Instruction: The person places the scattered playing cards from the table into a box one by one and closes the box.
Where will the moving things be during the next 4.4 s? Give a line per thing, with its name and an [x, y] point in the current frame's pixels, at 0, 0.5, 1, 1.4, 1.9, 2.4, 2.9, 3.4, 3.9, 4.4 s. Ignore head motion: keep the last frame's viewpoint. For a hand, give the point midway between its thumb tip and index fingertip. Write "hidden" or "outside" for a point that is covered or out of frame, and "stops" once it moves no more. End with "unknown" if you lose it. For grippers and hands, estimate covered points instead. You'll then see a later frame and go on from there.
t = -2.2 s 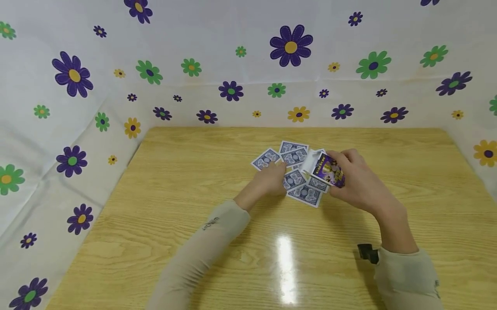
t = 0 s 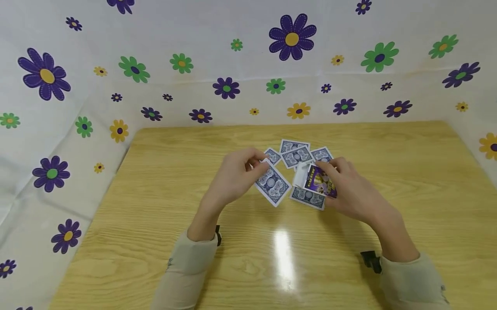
blue-backed playing card: [271, 183] [280, 168] [281, 173] [283, 176] [284, 177] [285, 177] [287, 178] [291, 180] [294, 181] [296, 181]
left hand: [259, 164] [259, 163] [260, 167] [262, 168] [262, 165] [260, 165] [261, 167] [264, 170] [268, 171] [271, 174]
right hand: [308, 179] [307, 180] [304, 181] [304, 181] [302, 183] stops

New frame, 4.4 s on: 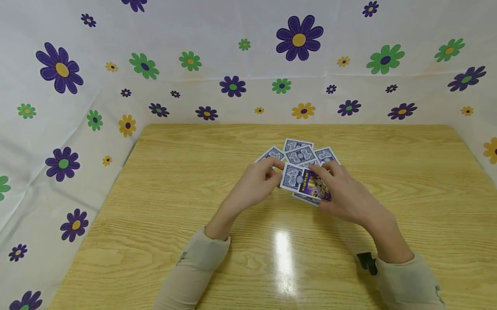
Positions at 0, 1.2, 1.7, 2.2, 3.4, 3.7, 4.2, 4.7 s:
purple playing card box: [316, 185] [317, 185] [317, 184] [317, 183] [318, 184] [318, 183] [323, 181] [332, 175]
left hand: [274, 171] [281, 177] [284, 180] [288, 185] [289, 189] [289, 187] [284, 186] [267, 178]
right hand: [303, 183] [303, 183] [304, 183] [304, 183] [305, 182] [305, 182] [310, 179] [320, 172]

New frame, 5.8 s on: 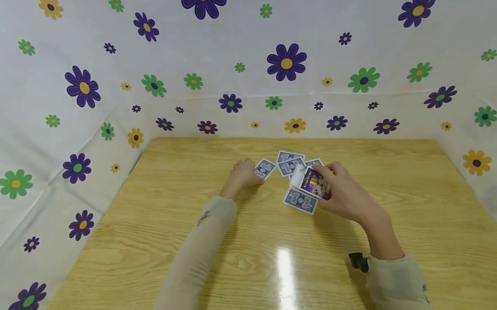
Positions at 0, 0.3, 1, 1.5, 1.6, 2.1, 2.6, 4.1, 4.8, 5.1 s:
blue-backed playing card: [263, 170] [262, 171] [262, 172] [261, 173] [258, 171] [259, 177] [269, 177] [280, 174] [283, 176] [283, 175]
left hand: [250, 174] [248, 174] [247, 177] [246, 174] [244, 173] [246, 169] [249, 169] [260, 169] stops

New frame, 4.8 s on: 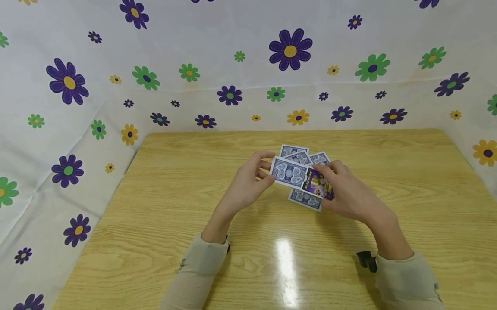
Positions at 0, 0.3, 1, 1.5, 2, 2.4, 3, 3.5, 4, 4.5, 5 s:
purple playing card box: [319, 183] [319, 184] [320, 184] [319, 184] [319, 184] [318, 185] [317, 185] [317, 185] [317, 185] [319, 185] [329, 180]
blue-backed playing card: [289, 173] [290, 173] [296, 175] [299, 176] [300, 178] [300, 179] [302, 181] hidden hidden hidden hidden
left hand: [266, 165] [265, 167] [271, 171] [273, 174] [277, 177] [282, 180] [286, 184] [290, 186] stops
right hand: [306, 182] [306, 182] [306, 182] [306, 183] [306, 183] [306, 183] [305, 184] [304, 185] [304, 186] [306, 185] [317, 179]

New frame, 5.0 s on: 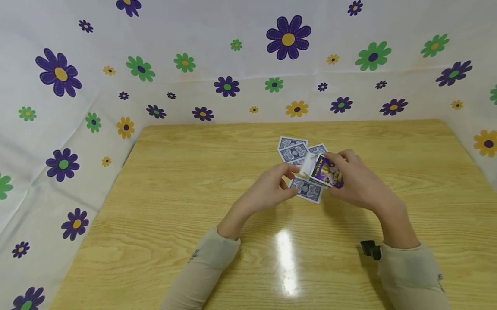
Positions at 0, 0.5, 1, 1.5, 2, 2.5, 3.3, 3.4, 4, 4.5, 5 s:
purple playing card box: [327, 171] [333, 169] [339, 166] [338, 166] [335, 168] [333, 169] [330, 171] [329, 171] [314, 158] [322, 164] [317, 168]
blue-backed playing card: [306, 190] [306, 190] [307, 191] [303, 193] [300, 194] [298, 194] [274, 178] [273, 175] [265, 133] [275, 140] [275, 151]
left hand: [288, 179] [290, 179] [288, 182] [282, 187] [279, 188] [278, 191] [263, 169] [261, 162] [250, 141] [256, 141] [257, 149]
right hand: [315, 171] [321, 168] [326, 166] [325, 167] [323, 168] [321, 169] [318, 170] [316, 170] [302, 157] [310, 161] [306, 165]

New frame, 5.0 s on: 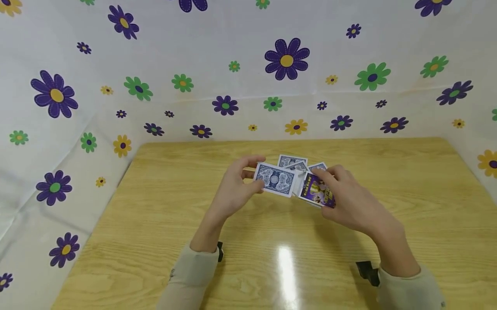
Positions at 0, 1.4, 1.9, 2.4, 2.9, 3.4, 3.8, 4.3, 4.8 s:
blue-backed playing card: [274, 179] [281, 182] [282, 184] [284, 185] [287, 187] [288, 186] [293, 187] [294, 188] [297, 191]
left hand: [256, 170] [262, 173] [262, 172] [258, 171] [260, 174] [262, 178] [272, 189] [276, 195] [283, 200]

